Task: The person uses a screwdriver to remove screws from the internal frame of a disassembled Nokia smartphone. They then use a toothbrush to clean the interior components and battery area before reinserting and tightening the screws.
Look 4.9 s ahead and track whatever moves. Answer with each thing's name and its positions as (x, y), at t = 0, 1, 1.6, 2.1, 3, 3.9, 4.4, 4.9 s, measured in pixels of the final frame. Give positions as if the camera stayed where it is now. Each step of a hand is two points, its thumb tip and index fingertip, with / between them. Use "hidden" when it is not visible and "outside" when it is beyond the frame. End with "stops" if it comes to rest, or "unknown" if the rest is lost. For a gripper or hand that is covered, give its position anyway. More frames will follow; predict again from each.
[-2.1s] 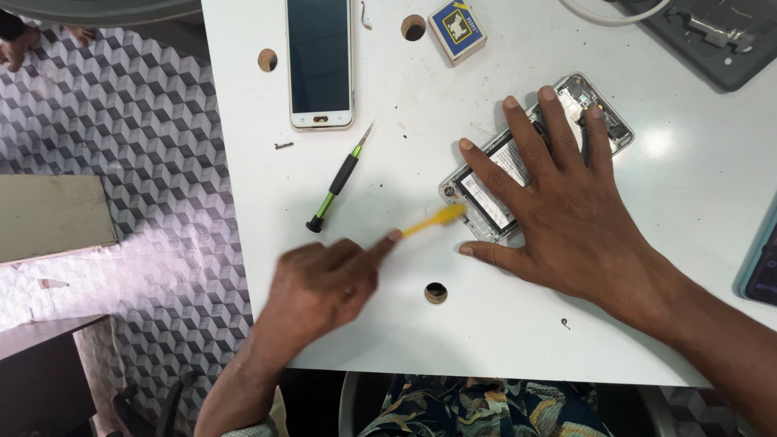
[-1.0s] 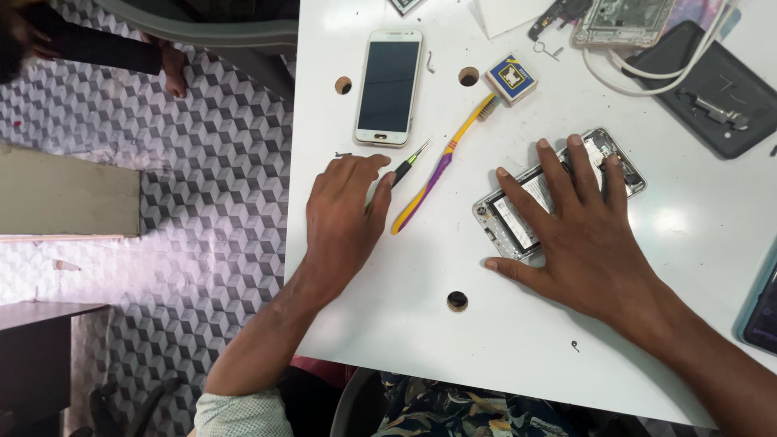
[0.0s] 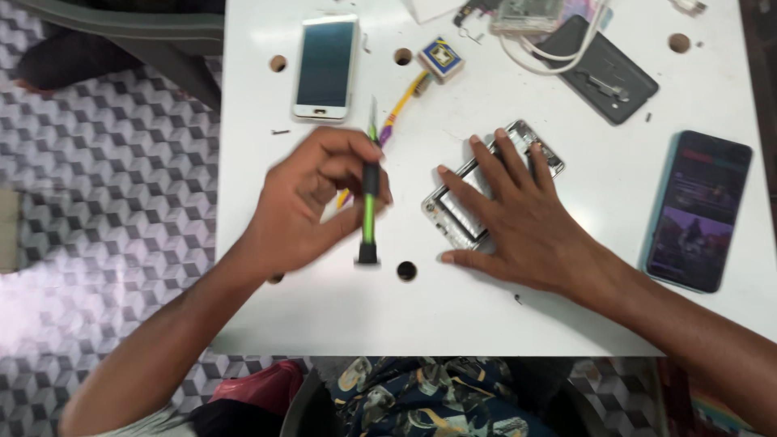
green and black screwdriver: (370, 182) (393, 164) (387, 172) (394, 180) (391, 181) (341, 228) (337, 239) (387, 212)
left hand: (374, 208)/(373, 159) (397, 192)/(378, 121) (394, 204)/(379, 151) (398, 205)/(393, 171) (393, 203)/(388, 178) (355, 224)/(364, 226) (356, 236)/(365, 240) (402, 220)/(406, 201)
right hand: (444, 261)/(443, 173) (442, 273)/(447, 195) (450, 252)/(441, 193) (449, 254)/(439, 196) (452, 251)/(440, 192) (480, 259)/(473, 198) stops

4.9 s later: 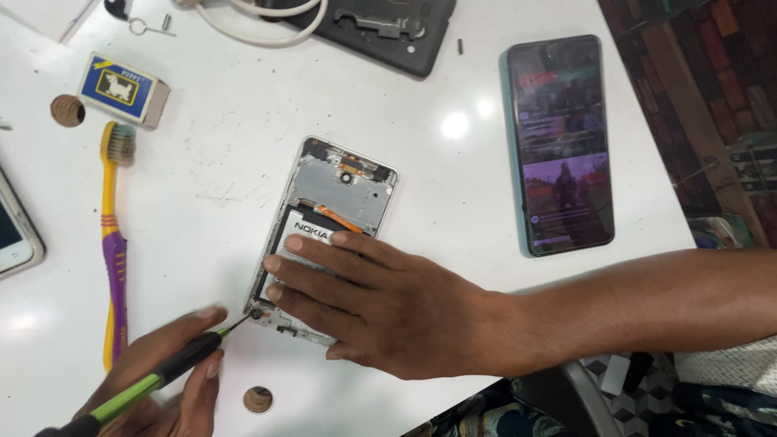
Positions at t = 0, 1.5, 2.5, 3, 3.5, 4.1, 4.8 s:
green and black screwdriver: (172, 368) (141, 383) (133, 396) (127, 402) (130, 400) (118, 410) (130, 408)
left hand: (213, 343)/(203, 317) (152, 399)/(174, 349) (159, 399)/(158, 362) (147, 411)/(140, 376) (161, 397)/(145, 374) (160, 399)/(146, 369) (168, 400)/(161, 357)
right hand: (330, 365)/(280, 301) (290, 380)/(234, 312) (293, 381)/(238, 314) stops

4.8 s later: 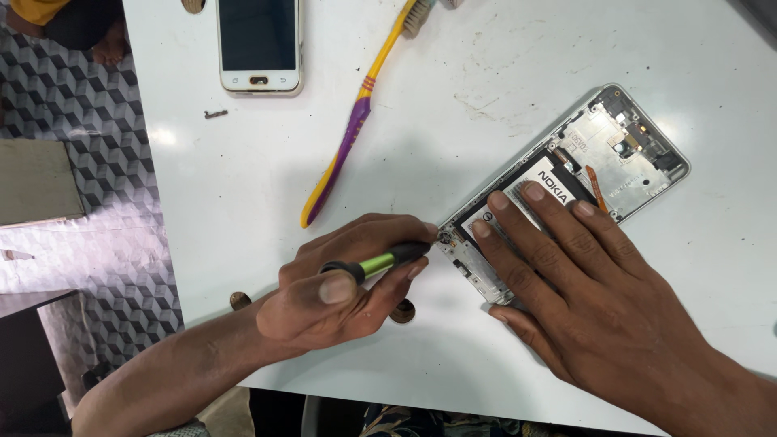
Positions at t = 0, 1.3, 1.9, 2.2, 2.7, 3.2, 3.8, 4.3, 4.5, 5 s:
left hand: (415, 271)/(427, 232) (419, 276)/(427, 240) (408, 270)/(412, 242) (404, 271)/(412, 236) (406, 272)/(424, 230) (403, 273)/(421, 232) (387, 261)/(432, 229) (379, 263)/(426, 236) (394, 275)/(415, 234) (383, 267)/(417, 234)

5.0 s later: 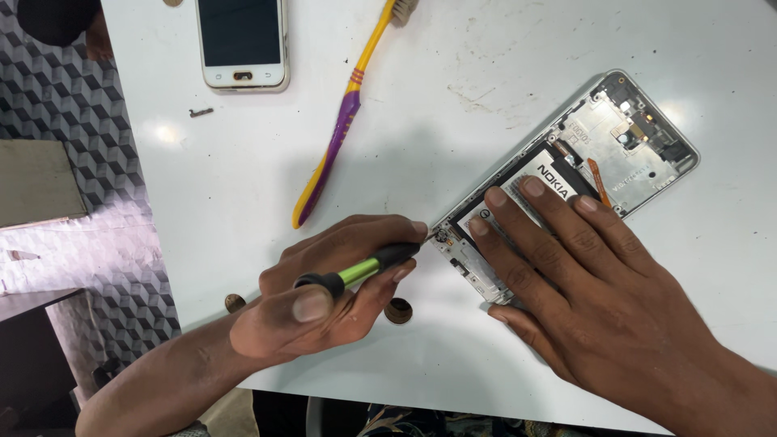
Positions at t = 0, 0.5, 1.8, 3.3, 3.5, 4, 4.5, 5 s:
green and black screwdriver: (371, 265) (380, 266) (375, 252) (386, 272) (393, 264) (396, 265) (392, 269) (396, 263)
left hand: (373, 267)/(410, 232) (413, 268)/(416, 239) (406, 265)/(424, 220) (411, 282)/(420, 250) (409, 284)/(393, 258) (408, 284)/(424, 245) (415, 270)/(419, 243) (417, 270)/(394, 257)

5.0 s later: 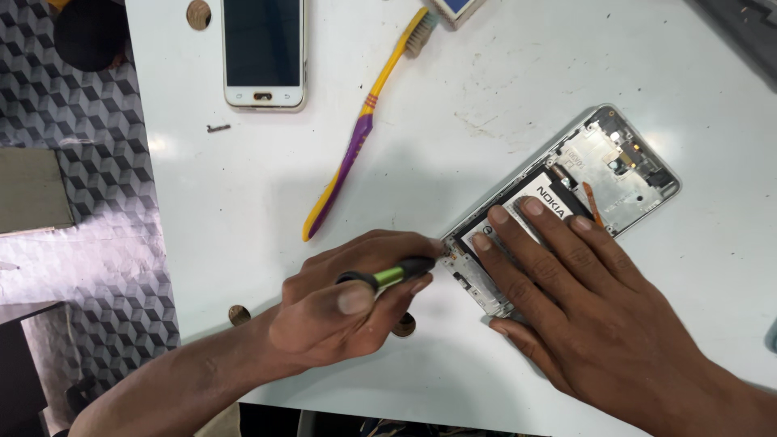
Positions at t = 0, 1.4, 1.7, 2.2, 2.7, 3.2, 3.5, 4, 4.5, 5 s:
green and black screwdriver: (398, 273) (401, 263) (418, 266) (324, 230) (336, 254) (344, 245) (351, 237) (353, 182) (321, 113) (340, 102)
left hand: (417, 281)/(398, 267) (413, 275)/(398, 257) (411, 281)/(428, 248) (360, 260)/(292, 205) (350, 283)/(326, 198) (353, 272)/(358, 264) (359, 264)/(360, 252) (353, 216)/(349, 196) (338, 159)/(329, 120) (333, 145)/(350, 102)
right hand: (496, 332)/(487, 245) (497, 328)/(486, 241) (497, 327)/(486, 240) (536, 288)/(532, 220) (586, 233)/(572, 178) (576, 231)/(568, 182) (585, 211)/(580, 166) (524, 301)/(520, 220) (507, 319)/(496, 240) (570, 383)/(599, 280)

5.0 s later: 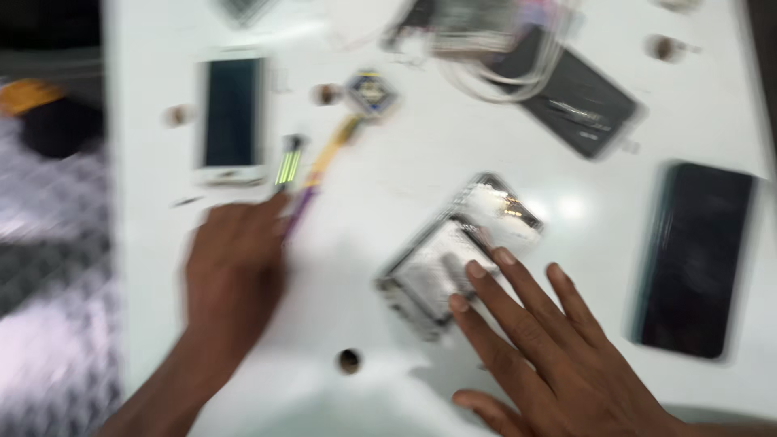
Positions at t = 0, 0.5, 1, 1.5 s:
green and black screwdriver: (279, 194) (299, 194) (280, 213) (252, 249)
black smartphone with teal case: (694, 259) (694, 259) (675, 262) (635, 293)
left hand: (273, 227)/(287, 195) (291, 238)/(278, 196) (275, 265)/(269, 225) (308, 380)/(309, 376)
right hand: (470, 400)/(471, 309) (665, 371)/outside (651, 335)/outside (640, 415)/outside

